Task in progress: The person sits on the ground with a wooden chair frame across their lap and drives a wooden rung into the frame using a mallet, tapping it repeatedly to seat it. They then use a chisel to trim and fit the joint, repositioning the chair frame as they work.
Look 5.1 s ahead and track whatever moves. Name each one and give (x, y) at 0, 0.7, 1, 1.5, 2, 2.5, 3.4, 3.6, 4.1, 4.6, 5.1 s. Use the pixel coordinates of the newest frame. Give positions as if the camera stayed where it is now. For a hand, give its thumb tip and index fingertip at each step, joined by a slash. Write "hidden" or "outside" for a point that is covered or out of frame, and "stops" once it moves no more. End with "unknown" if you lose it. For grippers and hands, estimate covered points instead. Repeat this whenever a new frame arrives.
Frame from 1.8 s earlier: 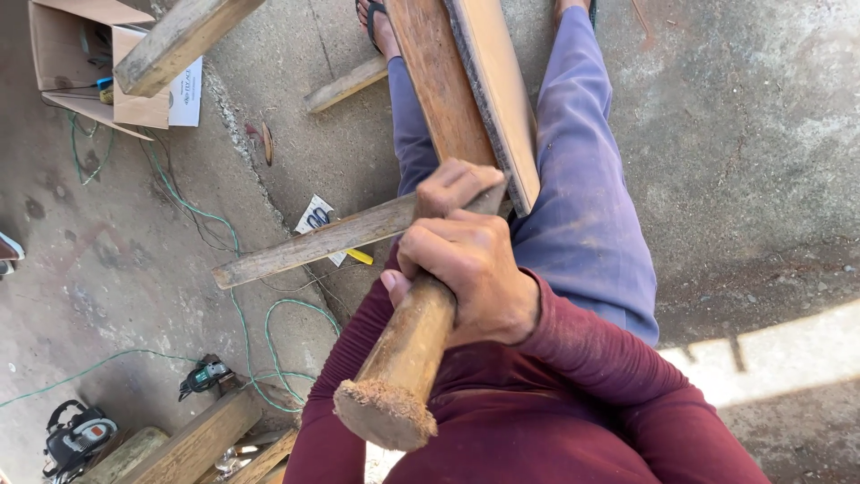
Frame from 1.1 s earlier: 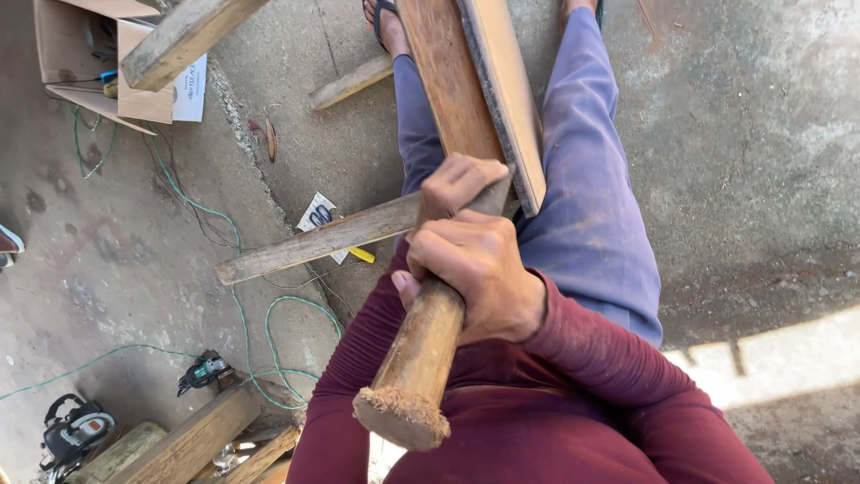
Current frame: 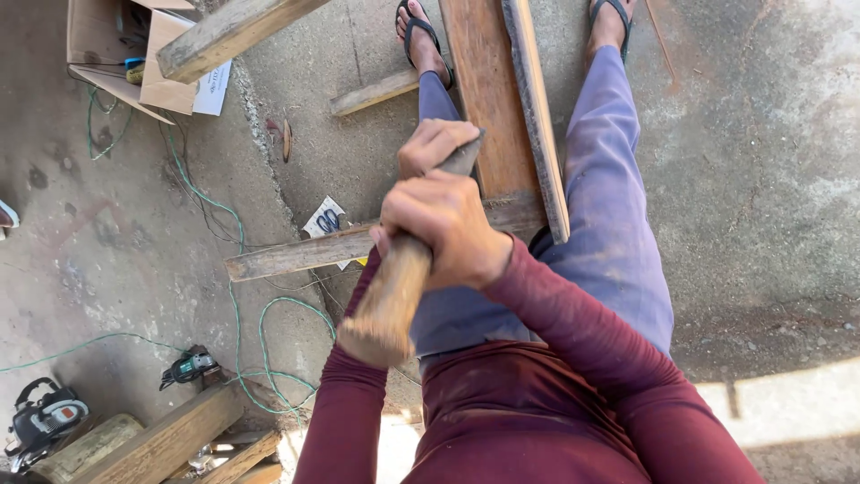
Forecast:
large chisel with wooden handle: (408, 255) (438, 294) (418, 274) (415, 205) (427, 248) (406, 228) (445, 277) (466, 224) (434, 338) (328, 356) (297, 320)
left hand: (474, 172)/(473, 143) (486, 237)/(480, 196) (480, 213)/(490, 163) (459, 140)/(461, 100) (466, 210)/(475, 167) (385, 210)/(439, 187) (494, 226)/(506, 165) (498, 177)/(510, 127) (513, 266)/(514, 247) (388, 265)/(380, 248) (378, 252)/(374, 238)
right hand: (374, 242)/(401, 233) (407, 276)/(430, 264) (383, 257)/(412, 244) (373, 218)/(399, 189) (388, 245)/(424, 228) (371, 219)/(401, 205) (408, 257)/(441, 248) (426, 213)/(453, 207) (406, 354)/(427, 325) (436, 195)/(451, 132) (400, 187)/(399, 162)

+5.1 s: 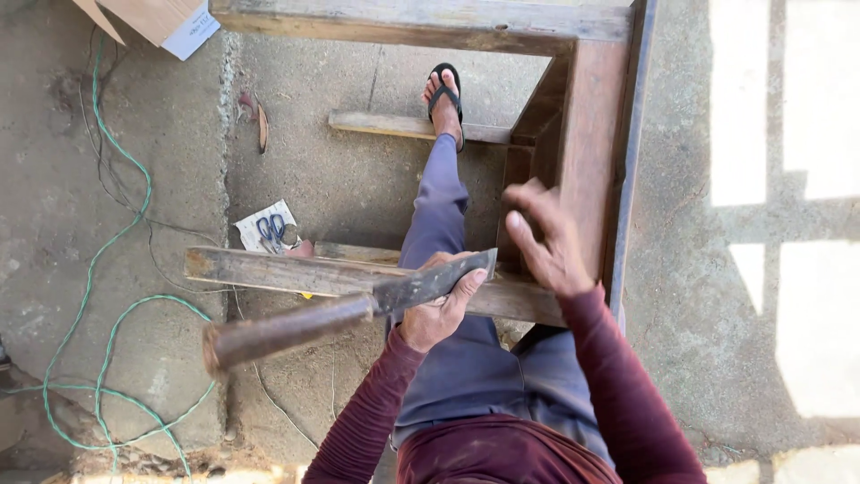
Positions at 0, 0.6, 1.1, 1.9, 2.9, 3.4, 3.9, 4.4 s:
large chisel with wooden handle: (360, 307) (423, 227) (464, 194) (449, 43) (463, 119) (451, 181) (476, 19) (479, 25)
left hand: (482, 273)/(480, 256) (540, 243)/(526, 205) (534, 206)/(518, 165) (518, 42)/(513, 39) (487, 106)/(481, 125) (497, 203)/(496, 193) (538, 50)/(538, 40) (539, 33)/(538, 33)
right hand: (511, 219)/(510, 194) (546, 220)/(529, 220) (553, 211)/(537, 222) (495, 39)/outside (528, 84)/(544, 78) (530, 187)/(548, 162) (547, 113)/(518, 115) (569, 56)/(552, 32)

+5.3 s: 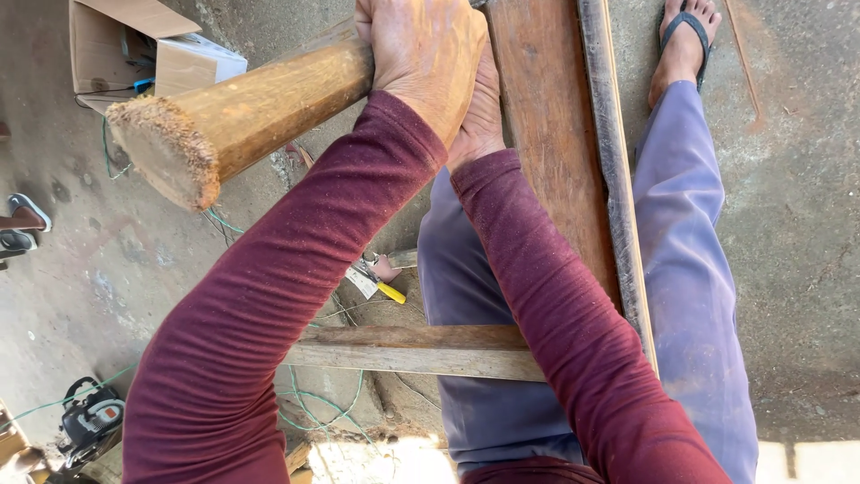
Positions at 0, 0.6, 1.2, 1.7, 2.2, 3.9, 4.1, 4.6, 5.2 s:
large chisel with wooden handle: (343, 74) (343, 72) (339, 75) (346, 80) (364, 81) (291, 81) (327, 65) (460, 4) (426, 40)
left hand: (419, 35)/(425, 46) (413, 37)/(416, 47) (402, 37)/(398, 44) (355, 76)/(348, 82) (340, 127)/(332, 135) (422, 78)/(426, 88) (457, 90)/(459, 89) (485, 39)/outside (506, 39)/(497, 27)
right hand: (478, 24)/(441, 14) (487, 21)/(446, 7) (491, 24)/(442, 11) (499, 28)/(450, 18) (504, 39)/(466, 30) (426, 107)/(426, 62) (461, 73)/(460, 61) (454, 39)/(441, 21) (373, 69)/(389, 56)

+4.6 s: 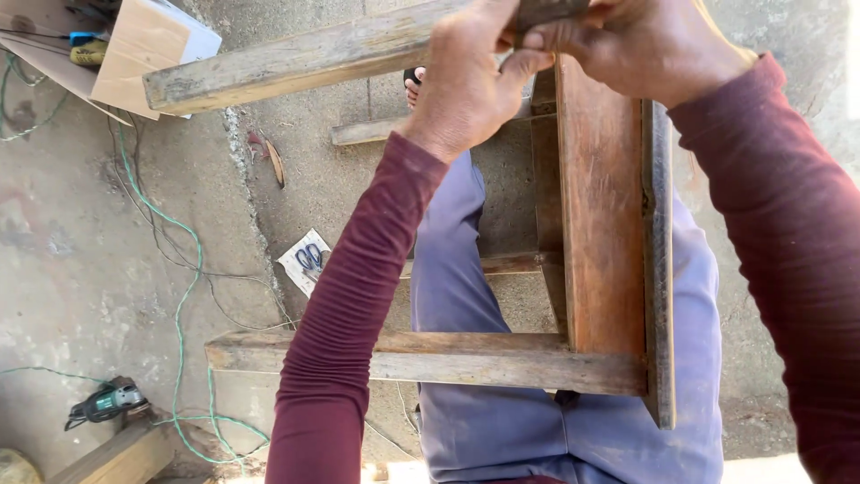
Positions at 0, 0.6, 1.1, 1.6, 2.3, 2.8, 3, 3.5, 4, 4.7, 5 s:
large chisel with wooden handle: (544, 11) (473, 37) (436, 51) (455, 97) (433, 187) (419, 180) (436, 147) (440, 131) (435, 130) (438, 145) (446, 197)
left hand: (552, 50)/outside (528, 56)/(522, 43) (502, 84)/(519, 56) (415, 83)/(467, 61) (475, 143)/(534, 89) (437, 143)/(486, 115) (545, 83)/(538, 53) (533, 90)/(537, 63) (486, 125)/(505, 97) (517, 88)/(562, 60) (523, 147)/(571, 118)
right hand: (537, 43)/(525, 22) (448, 52)/(454, 44) (433, 78)/(429, 70) (449, 101)/(445, 70) (427, 184)/(447, 153) (418, 161)/(440, 147) (446, 148)/(461, 113) (461, 139)/(472, 101) (458, 140)/(473, 95) (436, 145)/(463, 116) (431, 180)/(460, 162)

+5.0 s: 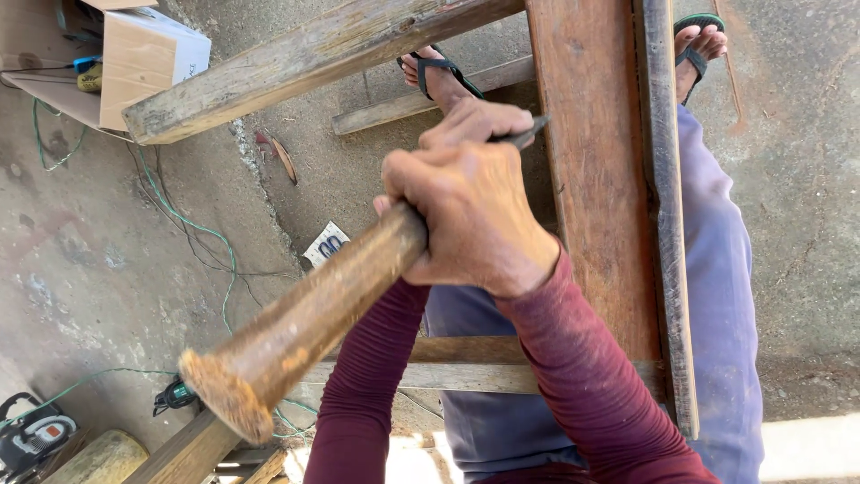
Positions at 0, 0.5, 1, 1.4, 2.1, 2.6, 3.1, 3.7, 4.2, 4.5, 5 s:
large chisel with wooden handle: (396, 238) (423, 382) (407, 232) (424, 220) (418, 275) (423, 330) (428, 385) (444, 435) outside outside (467, 423)
left hand: (458, 187)/(528, 127) (477, 306)/(530, 253) (384, 174)/(455, 165) (398, 159)/(464, 146) (408, 214)/(484, 193) (430, 267)/(509, 214) (474, 331)/(536, 256) (472, 385)/(541, 318) (492, 459)/(545, 383) (476, 463)/(539, 402) (484, 371)/(532, 281)
right hand: (383, 217)/(408, 197) (410, 335)/(443, 337) (381, 196)/(418, 191) (394, 178)/(432, 178) (400, 241)/(432, 233) (406, 299)/(440, 290) (422, 359)/(438, 341) (430, 387)/(457, 391) (448, 452)/(468, 459) (449, 450)/(471, 456) (437, 369)/(470, 379)

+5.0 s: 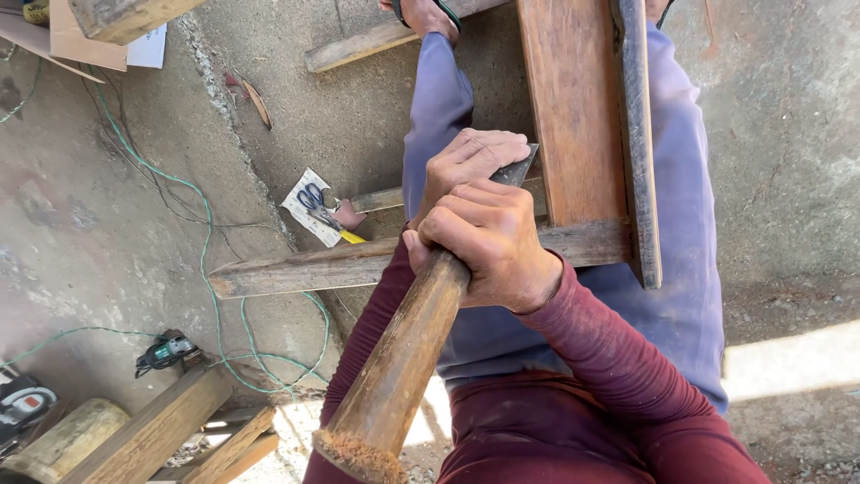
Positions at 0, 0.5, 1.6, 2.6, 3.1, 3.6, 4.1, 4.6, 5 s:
large chisel with wooden handle: (441, 285) (447, 271) (439, 307) (460, 342) (463, 317) (470, 328) (463, 334) (420, 302) (392, 227)
left hand: (455, 225)/(503, 152) (463, 207)/(506, 136) (471, 261)/(528, 204) (488, 280)/(529, 216) (496, 261)/(525, 190) (529, 250)/(532, 199) (511, 281)/(531, 219) (492, 253)/(531, 209) (432, 176)/(506, 124)
right hand: (411, 235)/(443, 241) (418, 223)/(448, 227) (418, 265)/(449, 268) (438, 297)/(462, 298) (436, 273)/(463, 276) (443, 291)/(471, 291) (432, 300)/(461, 299) (420, 298)/(423, 271) (389, 215)/(399, 196)

